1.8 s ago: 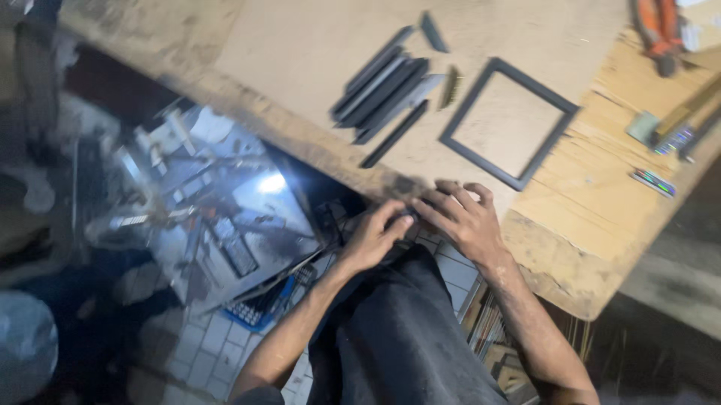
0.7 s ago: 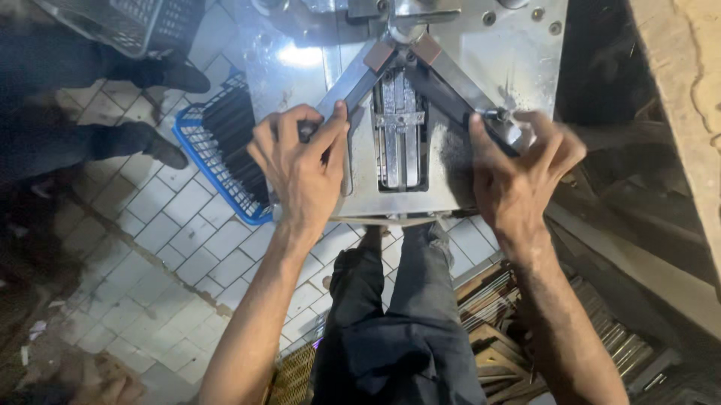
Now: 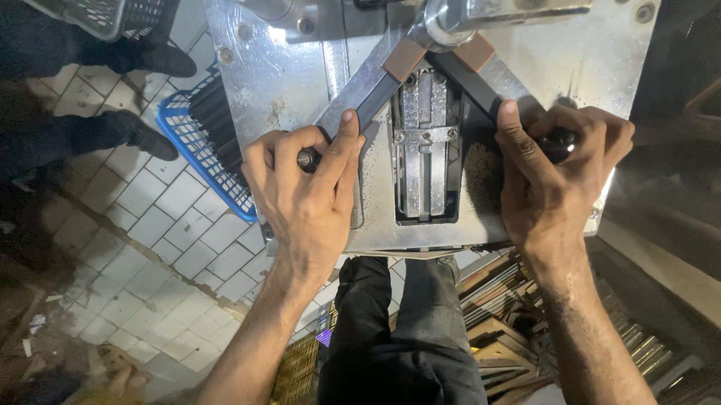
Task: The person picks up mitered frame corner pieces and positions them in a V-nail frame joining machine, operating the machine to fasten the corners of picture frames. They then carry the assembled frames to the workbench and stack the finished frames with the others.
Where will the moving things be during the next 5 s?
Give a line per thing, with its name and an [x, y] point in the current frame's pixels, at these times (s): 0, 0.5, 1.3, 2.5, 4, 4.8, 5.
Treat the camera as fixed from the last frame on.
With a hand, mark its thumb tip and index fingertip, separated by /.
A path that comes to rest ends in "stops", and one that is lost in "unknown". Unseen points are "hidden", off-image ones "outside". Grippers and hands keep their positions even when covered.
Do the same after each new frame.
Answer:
black mitered frame strip: [475, 90] [481, 99] [489, 104] [484, 97] [481, 104] [509, 114] [509, 114]
left hand: [361, 148]/[355, 117] [361, 154]/[358, 124] [341, 147]/[381, 80] [350, 134]/[379, 78] [358, 140]/[360, 115] [314, 141]/[301, 122] [522, 184]/[542, 183]
right hand: [507, 144]/[499, 117] [502, 146]/[495, 117] [497, 128]/[486, 63] [501, 119]/[486, 63] [502, 138]/[480, 101] outside outside

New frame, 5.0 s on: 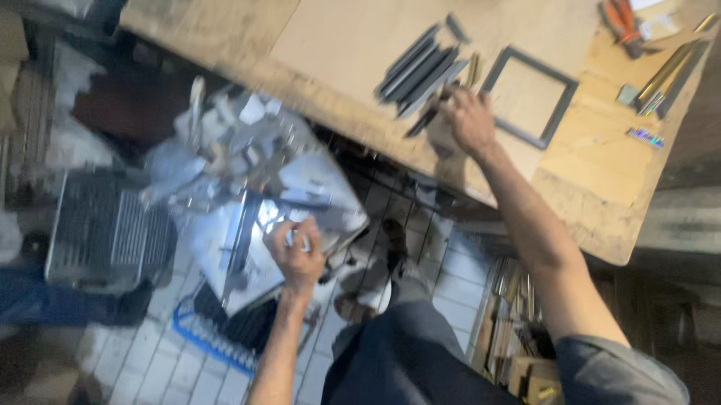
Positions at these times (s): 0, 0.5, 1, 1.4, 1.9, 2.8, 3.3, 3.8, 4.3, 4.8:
black mitered frame strip: [244, 231] [244, 231] [244, 231] [244, 231] [259, 263] [260, 264] [260, 264] [260, 264] [265, 272] [271, 280]
black mitered frame strip: [291, 204] [291, 204] [291, 204] [271, 206] [301, 237] [295, 241] [295, 241] [295, 241] [297, 270] [238, 228]
black mitered frame strip: [430, 114] [523, 157] [474, 155] [278, 199] [309, 207] [298, 205] [295, 203] [299, 204] [312, 231] [326, 261]
black mitered frame strip: hidden [428, 90] [359, 134] [233, 253] [247, 233] [250, 232] [247, 230] [248, 232] [268, 241] [289, 197]
left hand: [310, 223]/[307, 218] [426, 116]/[416, 94] [352, 177]/[342, 163] [227, 292]/[217, 282] [245, 259]/[243, 246] [257, 252]/[249, 238] [252, 246]/[249, 234] [255, 246]/[250, 234] [285, 277]/[288, 262] [253, 245]/[245, 237]
right hand: [445, 110]/[431, 98] [529, 163]/[519, 160] [472, 169]/[465, 158] [308, 213]/[287, 196] [339, 230]/[321, 217] [324, 211]/[303, 205] [321, 208]/[304, 203] [320, 213]/[305, 206] [310, 230]/[294, 223] [316, 209]/[305, 201]

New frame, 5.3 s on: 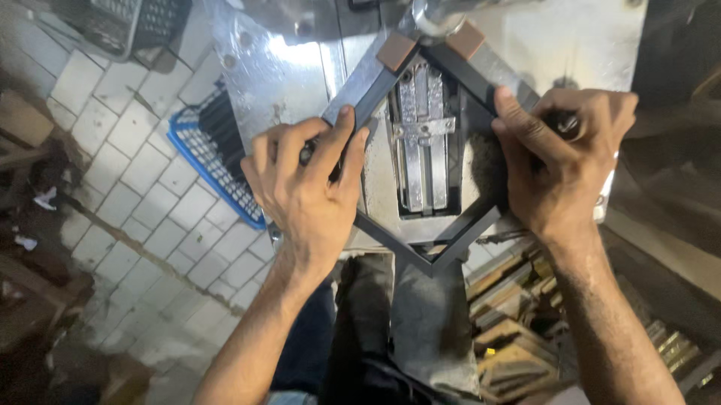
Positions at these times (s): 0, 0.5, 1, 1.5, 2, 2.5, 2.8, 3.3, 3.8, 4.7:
black mitered frame strip: [383, 236] [383, 233] [387, 231] [362, 230] [370, 108] [372, 107] [371, 107] [369, 113] [379, 136] outside
black mitered frame strip: [366, 104] [369, 103] [370, 95] [430, 157] [489, 98] [472, 94] [473, 89] [483, 110] [497, 122] outside
black mitered frame strip: [471, 231] [467, 229] [463, 220] [439, 286] [389, 236] [385, 242] [384, 242] [387, 241] [359, 232] outside
black mitered frame strip: [473, 83] [471, 97] [470, 80] [476, 154] [482, 227] [472, 231] [471, 232] [472, 232] [434, 238] outside
left hand: [366, 139]/[351, 115] [366, 139]/[353, 112] [375, 128]/[355, 95] [313, 125]/[293, 83] [353, 165]/[345, 149] [371, 136]/[358, 111] [370, 139]/[360, 114] [370, 146]/[361, 115] [352, 188]/[290, 190] outside
right hand: [501, 128]/[498, 99] [491, 131]/[489, 102] [490, 129]/[492, 85] [400, 165]/[378, 146] [504, 142]/[527, 119] [492, 136]/[497, 106] [492, 137]/[500, 108] [482, 132]/[486, 113] [462, 169]/[476, 122] outside

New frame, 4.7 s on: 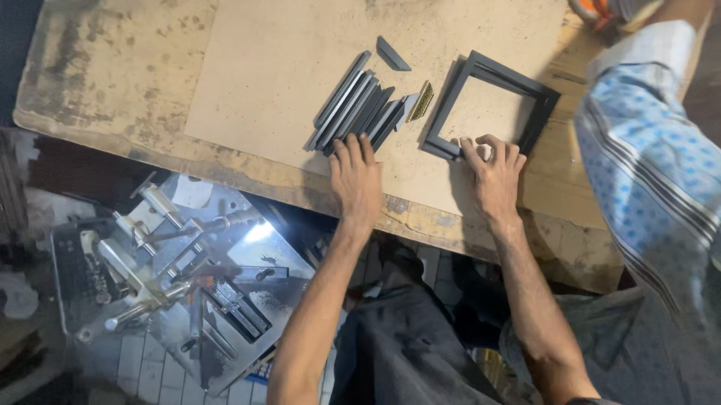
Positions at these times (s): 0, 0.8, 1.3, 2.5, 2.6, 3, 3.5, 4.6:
black mitered frame strip: [370, 126] [363, 183] [217, 344] [217, 292] [215, 296] [214, 302] [217, 302] [217, 295]
left hand: [380, 166]/[362, 139] [345, 214]/[333, 194] [233, 352]/[220, 344] [228, 303]/[213, 295] [227, 305]/[212, 298] [229, 312]/[209, 308] [232, 312]/[216, 308] [225, 303]/[215, 299]
right hand: [466, 164]/[463, 142] [399, 160]/[394, 125] [359, 220]/[350, 200] [292, 266]/[280, 262] [282, 263]/[272, 261] [291, 263]/[268, 265] [286, 267]/[266, 265] [267, 266]/[259, 265]

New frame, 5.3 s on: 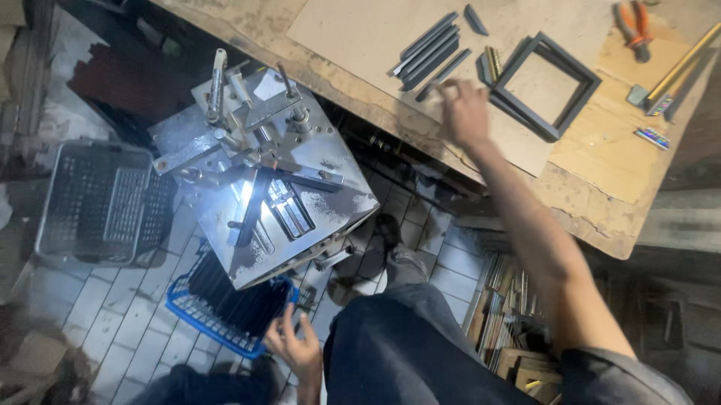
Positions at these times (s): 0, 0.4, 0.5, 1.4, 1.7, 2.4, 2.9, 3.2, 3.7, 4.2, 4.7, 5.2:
black mitered frame strip: [252, 208] [252, 208] [252, 208] [252, 208] [252, 208] [252, 208] [273, 240] stops
black mitered frame strip: [306, 181] [306, 181] [306, 181] [306, 181] [306, 181] [290, 174] [307, 213] [312, 220] stops
black mitered frame strip: [444, 74] [430, 91] [425, 84] [351, 201] [335, 251] [304, 181] [313, 200] [317, 189] [301, 181] stops
black mitered frame strip: hidden hidden hidden [348, 221] [344, 277] [283, 336] [255, 226] [259, 211] [261, 205] stops
left hand: [303, 312]/[289, 301] [339, 271]/[325, 258] [342, 267]/[328, 255] [350, 236]/[352, 215] [341, 284]/[335, 275] [287, 346]/[276, 339] [252, 249]/[244, 238] [257, 232]/[253, 219] [266, 218]/[257, 206] stops
right hand: [439, 103]/[426, 81] [444, 81]/[436, 76] [439, 78]/[432, 71] [369, 214]/[358, 209] [353, 252]/[349, 257] [313, 199]/[297, 181] [330, 220]/[317, 207] [344, 202]/[332, 193] [330, 192]/[314, 183] stops

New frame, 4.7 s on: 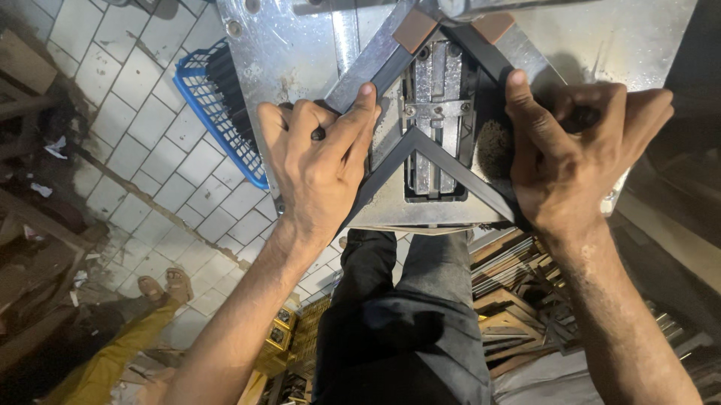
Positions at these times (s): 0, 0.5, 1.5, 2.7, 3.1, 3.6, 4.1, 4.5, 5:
black mitered frame strip: [375, 180] [375, 180] [375, 180] hidden hidden [390, 228] stops
black mitered frame strip: [464, 177] [464, 177] [464, 177] [467, 200] [434, 153] [379, 75] [382, 82] stops
black mitered frame strip: [489, 58] [487, 60] [495, 56] hidden [495, 239] [473, 220] [477, 228] [473, 228] [475, 220]
black mitered frame strip: [381, 81] [380, 79] [376, 77] [399, 98] [489, 118] [501, 56] [497, 68] [502, 82] [504, 80]
left hand: [375, 116]/[372, 90] [375, 113]/[372, 87] [382, 111]/[381, 84] [413, 179]/[433, 168] [349, 183]/[348, 168] [376, 117]/[367, 85] [378, 121]/[365, 94] [376, 126]/[365, 98] [381, 113]/[370, 86]
right hand: [531, 118]/[513, 80] [530, 111]/[509, 78] [520, 104]/[511, 75] [493, 127]/[499, 100] [516, 142]/[509, 112] [515, 91]/[524, 65] [509, 106]/[523, 83] [506, 116]/[524, 84] [503, 106]/[515, 73]

